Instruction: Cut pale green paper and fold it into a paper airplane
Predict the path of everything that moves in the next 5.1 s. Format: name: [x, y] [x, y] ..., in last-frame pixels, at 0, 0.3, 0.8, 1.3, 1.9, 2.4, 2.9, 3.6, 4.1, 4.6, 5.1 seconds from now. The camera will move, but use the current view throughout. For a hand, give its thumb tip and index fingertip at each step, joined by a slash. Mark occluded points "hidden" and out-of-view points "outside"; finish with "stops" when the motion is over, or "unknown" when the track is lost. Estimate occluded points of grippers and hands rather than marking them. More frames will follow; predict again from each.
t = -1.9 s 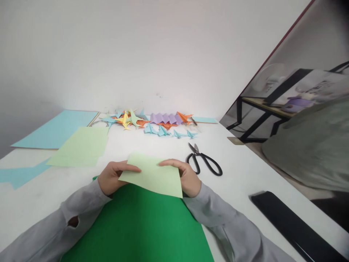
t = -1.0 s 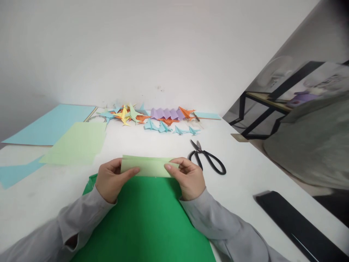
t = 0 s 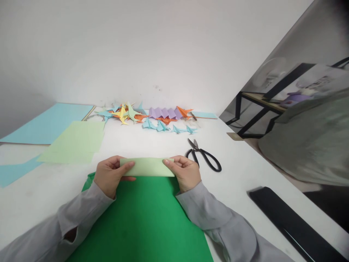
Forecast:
small pale green paper sheet: [148, 167] [148, 167] [146, 166] [146, 166] [147, 167] [147, 168] [147, 165] [146, 177] [145, 178] [149, 179] [149, 180]
left hand: [136, 162]/[130, 165] [135, 161]/[130, 165] [135, 160]/[130, 164] [134, 160]/[131, 161] [135, 160]/[131, 165] [134, 159]/[130, 166] [134, 159]/[128, 165] [131, 170]/[125, 180] [128, 173]/[126, 179] [154, 206]/[146, 183] [156, 209]/[147, 182]
right hand: [163, 159]/[167, 163] [164, 158]/[167, 164] [162, 162]/[164, 164] [161, 161]/[165, 165] [161, 161]/[166, 166] [161, 162]/[166, 167] [160, 160]/[165, 165] [161, 170]/[167, 180] stops

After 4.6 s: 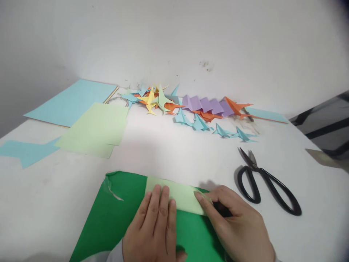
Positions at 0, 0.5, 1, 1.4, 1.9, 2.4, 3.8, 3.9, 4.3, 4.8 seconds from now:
left hand: [188, 246]/[175, 202] [188, 246]/[175, 200] [186, 241]/[175, 199] [184, 242]/[174, 199] [177, 237]/[175, 200] [177, 240]/[175, 201] [171, 238]/[185, 207] [171, 238]/[185, 207] [175, 240]/[182, 205] [185, 243]/[171, 202]
right hand: [198, 195]/[205, 208] [200, 193]/[205, 208] [200, 193]/[205, 207] [200, 193]/[205, 207] [200, 192]/[204, 205] [207, 201]/[210, 189] [207, 215]/[197, 197] [207, 215]/[196, 198] [178, 229]/[181, 197] [178, 229]/[184, 199]

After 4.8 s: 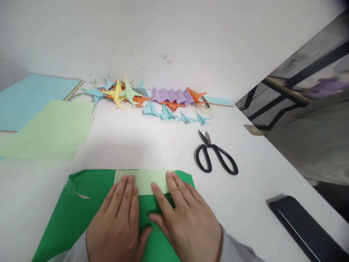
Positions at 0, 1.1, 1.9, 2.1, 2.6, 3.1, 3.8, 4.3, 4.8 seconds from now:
small pale green paper sheet: [144, 182] [144, 182] [145, 183] [145, 183] [144, 183] [141, 175] [146, 165] [152, 158] [140, 172]
left hand: [151, 221]/[139, 189] [152, 221]/[137, 188] [148, 220]/[132, 189] [138, 220]/[120, 190] [135, 200]/[120, 192] [138, 193]/[141, 186] [134, 171]/[145, 168] [102, 148]/[113, 146] [131, 173]/[137, 172]
right hand: [147, 211]/[152, 184] [154, 206]/[158, 183] [154, 211]/[164, 187] [158, 206]/[168, 187] [162, 193]/[175, 193] [146, 190]/[143, 184] [154, 170]/[147, 168] [165, 162]/[156, 162] [151, 173]/[146, 173]

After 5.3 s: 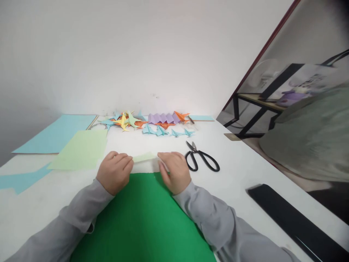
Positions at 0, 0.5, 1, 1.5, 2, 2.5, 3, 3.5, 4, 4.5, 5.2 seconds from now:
small pale green paper sheet: [146, 156] [147, 168] [146, 161] [146, 168] [146, 163] [146, 162] [145, 160] [140, 162] [136, 166] [134, 167] [142, 188]
left hand: [130, 163]/[136, 164] [145, 174]/[148, 173] [125, 156]/[129, 159] [142, 170]/[147, 169] [135, 166]/[140, 168] [128, 162]/[133, 163] [145, 166]/[145, 170] [131, 152]/[130, 159] [120, 147]/[123, 151] [121, 146]/[123, 153] [134, 154]/[135, 167]
right hand: [159, 163]/[155, 158] [152, 173]/[145, 171] [159, 163]/[153, 162] [153, 171]/[145, 169] [154, 167]/[149, 159] [162, 164]/[155, 165] [157, 167]/[153, 166] [146, 181]/[149, 187] [144, 195]/[144, 198] [145, 199]/[146, 199] [143, 179]/[155, 190]

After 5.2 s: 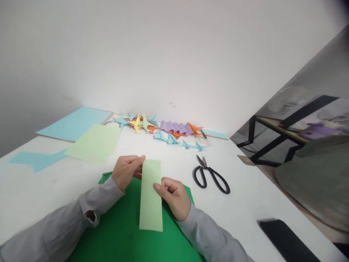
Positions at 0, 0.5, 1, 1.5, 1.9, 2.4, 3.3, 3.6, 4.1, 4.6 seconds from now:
small pale green paper sheet: [151, 192] [154, 193] [160, 210] [160, 208] [164, 194] [166, 190] [166, 185] [166, 187] [161, 196] [159, 207]
left hand: [148, 156]/[147, 170] [159, 176]/[153, 183] [165, 190]/[161, 202] [165, 192]/[155, 205] [161, 193]/[146, 201] [158, 190]/[143, 193] [156, 188]/[142, 191] [157, 191]/[141, 194] [159, 190]/[159, 192] [163, 184]/[153, 192]
right hand: [154, 183]/[162, 197] [156, 183]/[154, 174] [155, 184]/[158, 183] [156, 181]/[161, 186] [168, 168]/[170, 173] [175, 158]/[174, 166] [179, 155]/[178, 163] [177, 156]/[177, 164] [170, 166]/[168, 169] [162, 171]/[163, 175]

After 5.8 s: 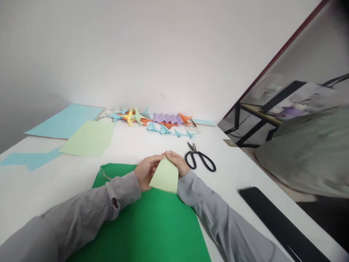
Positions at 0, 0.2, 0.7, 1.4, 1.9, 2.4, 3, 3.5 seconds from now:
small pale green paper sheet: [165, 175] [161, 207] [149, 196] [157, 182] [152, 186] [161, 160] [169, 154] [167, 167]
right hand: [164, 152]/[163, 157] [155, 167]/[155, 171] [156, 163]/[155, 168] [161, 155]/[163, 161] [158, 156]/[160, 165] [167, 149]/[167, 158] [164, 162]/[152, 162] [164, 154]/[161, 165]

